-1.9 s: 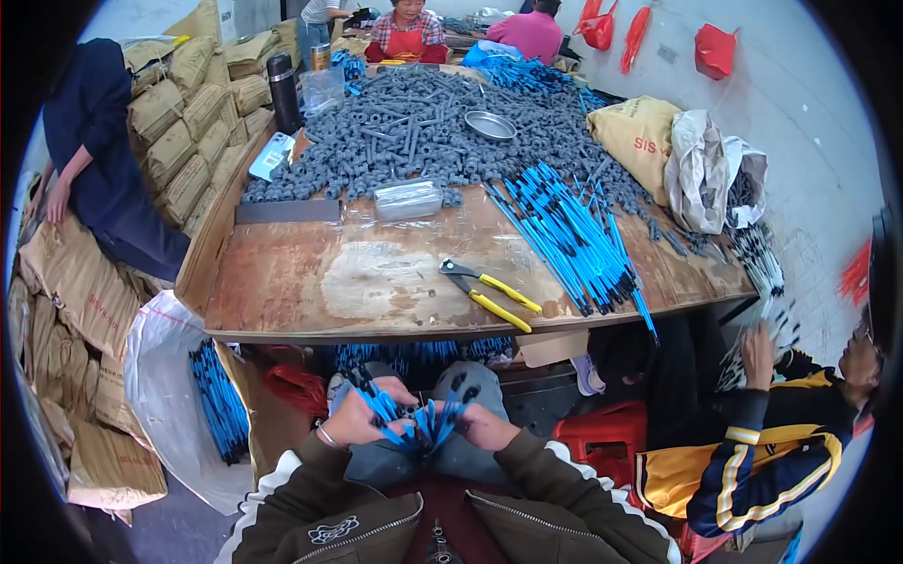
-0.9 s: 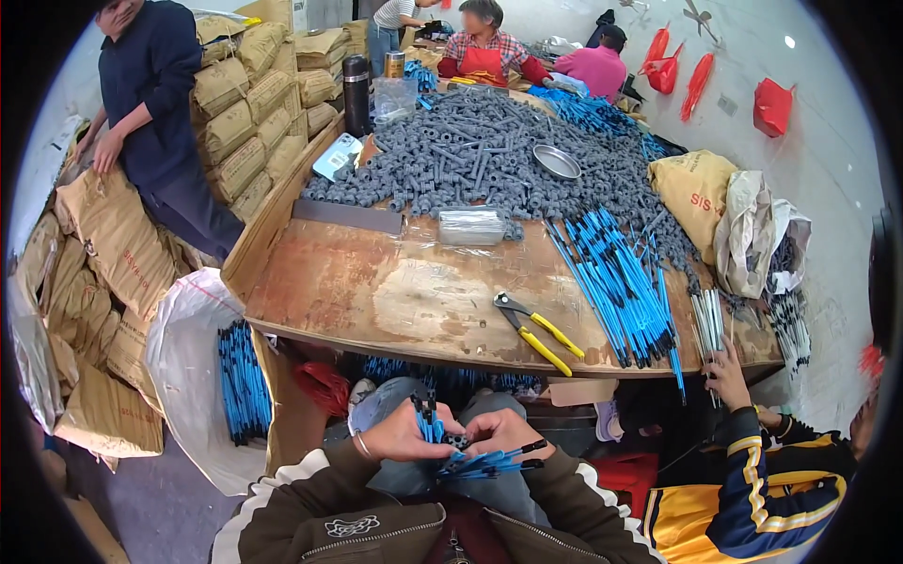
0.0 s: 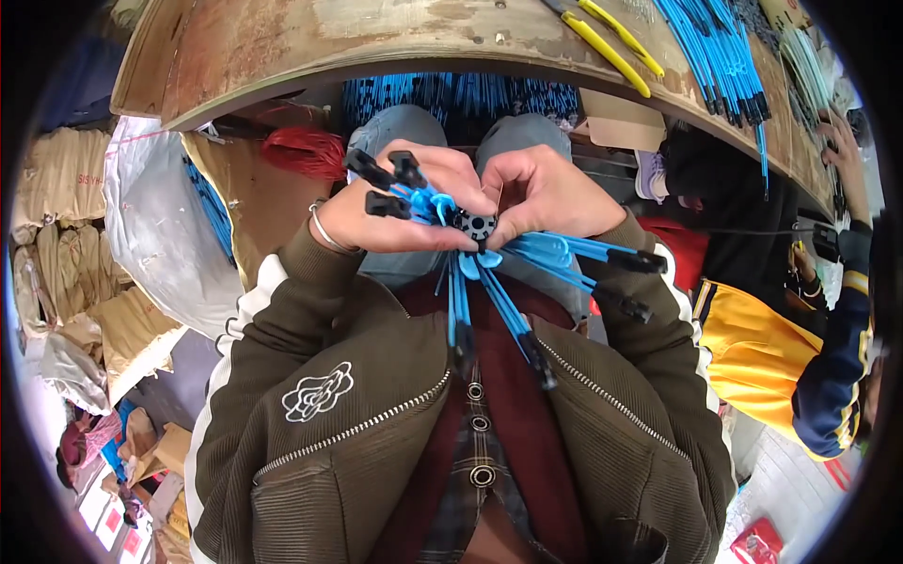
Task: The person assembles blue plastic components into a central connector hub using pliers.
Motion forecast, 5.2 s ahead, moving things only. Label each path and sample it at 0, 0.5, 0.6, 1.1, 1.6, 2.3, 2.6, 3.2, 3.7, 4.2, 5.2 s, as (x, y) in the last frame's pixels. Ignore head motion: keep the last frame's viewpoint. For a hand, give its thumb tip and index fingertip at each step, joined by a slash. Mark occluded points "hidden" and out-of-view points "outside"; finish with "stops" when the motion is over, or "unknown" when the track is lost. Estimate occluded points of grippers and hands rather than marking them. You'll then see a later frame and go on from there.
blue rib assembly with black hub: (476, 228) (480, 211) (483, 215) (445, 220) (458, 166) (457, 185) (457, 186) (451, 192) (450, 190) (451, 176) (428, 151)
left hand: (461, 242)/(484, 199) (465, 229)/(484, 185) (467, 227)/(489, 188) (451, 227)/(491, 151) (426, 196)/(434, 151) (465, 214)/(443, 172) (466, 218)/(450, 169) (465, 218)/(456, 176) (434, 220)/(433, 157) (473, 201)/(465, 162) (452, 181)/(446, 156)
right hand: (487, 246)/(488, 213) (488, 235)/(487, 201) (489, 228)/(483, 196) (460, 220)/(441, 187) (458, 213)/(452, 142) (474, 208)/(501, 141) (472, 217)/(472, 175) (467, 217)/(464, 192) (469, 218)/(464, 191) (465, 208)/(461, 182) (467, 162)/(466, 158)

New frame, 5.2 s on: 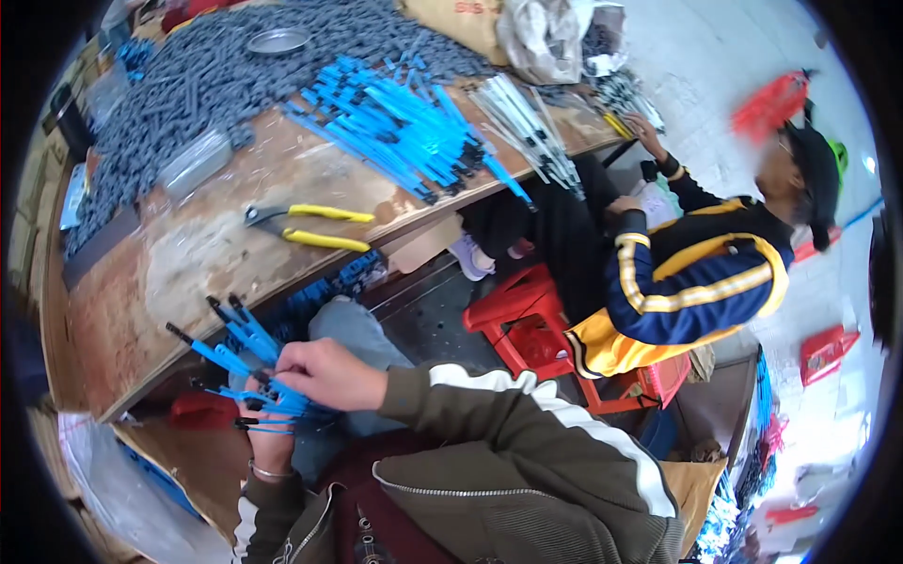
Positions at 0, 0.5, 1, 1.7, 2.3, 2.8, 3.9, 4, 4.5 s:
blue rib assembly with black hub: (261, 381) (278, 384) (294, 393) (297, 404) (273, 407) (308, 406) (296, 418) stops
yellow-handled pliers: (308, 224) (308, 224) (308, 224) (284, 224) (366, 360) (375, 357) (392, 422) (392, 419) (394, 412)
left hand: (290, 391)/(278, 375) (295, 386)/(286, 377) (317, 402)/(308, 391) (321, 409)/(315, 400) (308, 418)/(293, 401) (345, 430)/(320, 391) (325, 435)/(312, 406) stops
right hand: (285, 376)/(284, 373) (307, 383)/(300, 378) (301, 389)/(314, 395) (296, 230)/(296, 196) (366, 392)/(346, 344) (380, 365)/(357, 362) (426, 433)/(387, 431) (428, 435)/(389, 438) (435, 424)/(396, 432)

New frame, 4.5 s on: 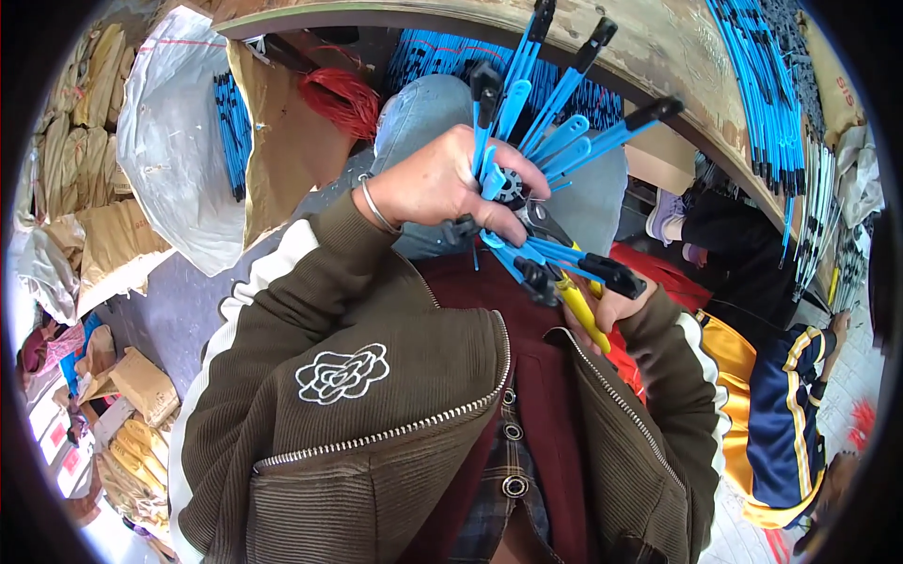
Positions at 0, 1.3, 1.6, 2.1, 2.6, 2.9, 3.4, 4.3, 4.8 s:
blue rib assembly with black hub: (508, 186) (503, 184) (501, 188) (503, 155) outside outside outside outside outside
yellow-handled pliers: (567, 275) (568, 238) (584, 254) (607, 230) (691, 164) (698, 125) (690, 20) stops
left hand: (517, 235)/(534, 195) (517, 235)/(523, 191) (516, 244)/(527, 196) (527, 201)/(525, 163) unknown
right hand: (597, 326)/(547, 293) (584, 268)/(570, 210) (612, 270)/(591, 219) (619, 251)/(614, 200) (668, 203)/(690, 157) (680, 178)/(698, 132) (662, 64)/(685, 46) unknown

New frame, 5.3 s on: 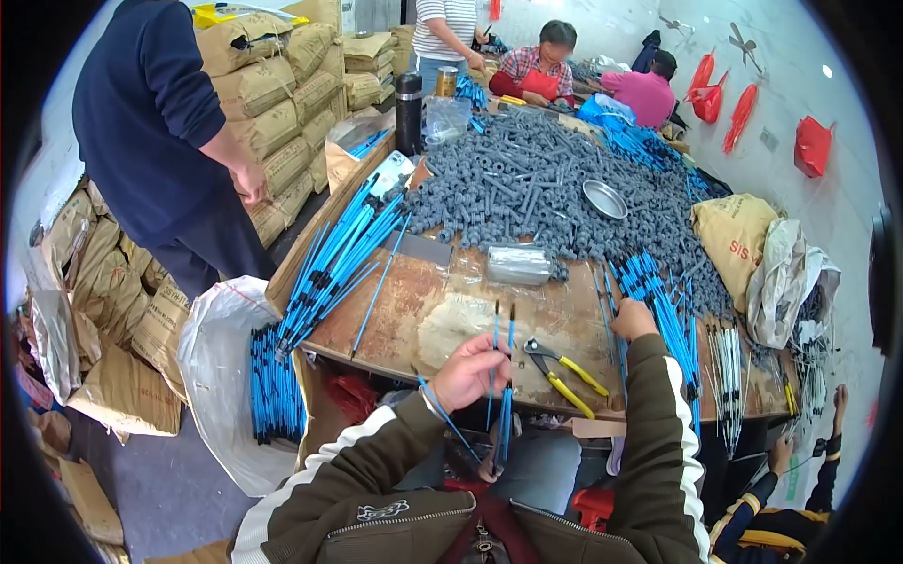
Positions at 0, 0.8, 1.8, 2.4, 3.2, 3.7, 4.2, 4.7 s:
bunch of blue folding ribs: (502, 395) (506, 375) (496, 385) (514, 375) (510, 374) (503, 383) (501, 384) (497, 387)
blue folding rib: (615, 299) (534, 398) hidden hidden hidden hidden hidden hidden
blue folding rib: hidden hidden (621, 258) (542, 331) hidden hidden hidden hidden
blue folding rib: hidden hidden hidden hidden hidden hidden (657, 268) (516, 336)
left hand: (501, 354)/(509, 349) (500, 336)/(509, 333) (487, 340)/(499, 340) (503, 338)/(516, 336) (496, 345)/(502, 339) (503, 348)/(510, 346) (496, 342)/(508, 347) (491, 333)/(504, 333)
right hand: (619, 319)/(623, 314) (539, 383)/(544, 378) (643, 289)/(642, 289) (589, 369)/(581, 372) (645, 300)/(658, 295) (645, 301)/(656, 298) (671, 293)/(671, 283) (571, 373)/(568, 355)

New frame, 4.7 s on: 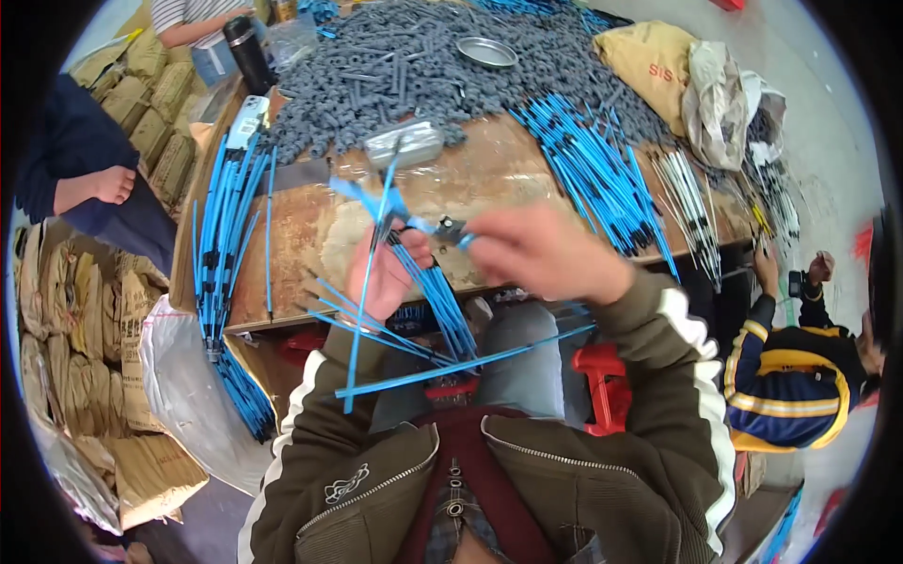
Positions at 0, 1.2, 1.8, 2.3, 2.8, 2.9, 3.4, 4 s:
bunch of blue folding ribs: (420, 282) (435, 278) (432, 276) (429, 265) (427, 276) (429, 259) (417, 268) (429, 259)
blue folding rib: hidden (573, 125) (534, 29) (463, 275) hidden hidden hidden hidden
blue folding rib: hidden hidden hidden hidden hidden hidden (576, 123) (433, 235)
left hand: (388, 226)/(403, 220) (406, 236)/(418, 230) (402, 236)/(418, 232) (413, 233)/(422, 224) (408, 273)/(420, 264) (412, 253)/(421, 244) (391, 257)/(404, 243) (394, 237)/(406, 219)
right hand: (486, 238)/(476, 217) (569, 144)/(577, 141) (577, 73)/(581, 64) (468, 275)/(468, 261) (581, 152)/(581, 153) (589, 140)/(590, 143) (582, 130)/(582, 134) (470, 256)/(463, 241)

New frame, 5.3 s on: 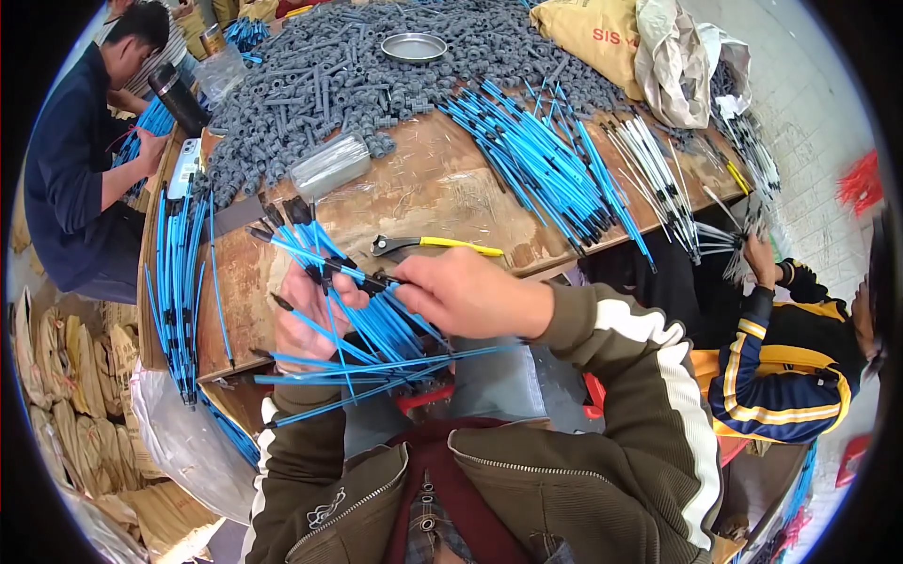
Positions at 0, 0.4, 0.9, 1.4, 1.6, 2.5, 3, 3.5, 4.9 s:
bunch of blue folding ribs: (356, 293) (339, 292) (353, 309) (349, 319) (345, 315) (339, 319) (347, 324) (348, 322) (345, 333)
blue folding rib: hidden (553, 97) (549, 40) outside (492, 7) (381, 188) (435, 160) (401, 227) (401, 227)
left hand: (306, 278)/(318, 257) (327, 304)/(328, 279) (365, 292)/(366, 270) (357, 292)/(363, 276) (349, 294)/(356, 279) (344, 299)/(350, 282) (367, 321)/(370, 306) (363, 325)/(359, 307) (363, 325)/(368, 312)
right hand: (406, 291)/(404, 285) (559, 112)/(572, 114) (566, 64)/(574, 56) outside (522, 28)/(519, 39) (450, 203)/(453, 186) (480, 163)/(482, 149) (424, 244)/(420, 217) (341, 293)/(327, 279)

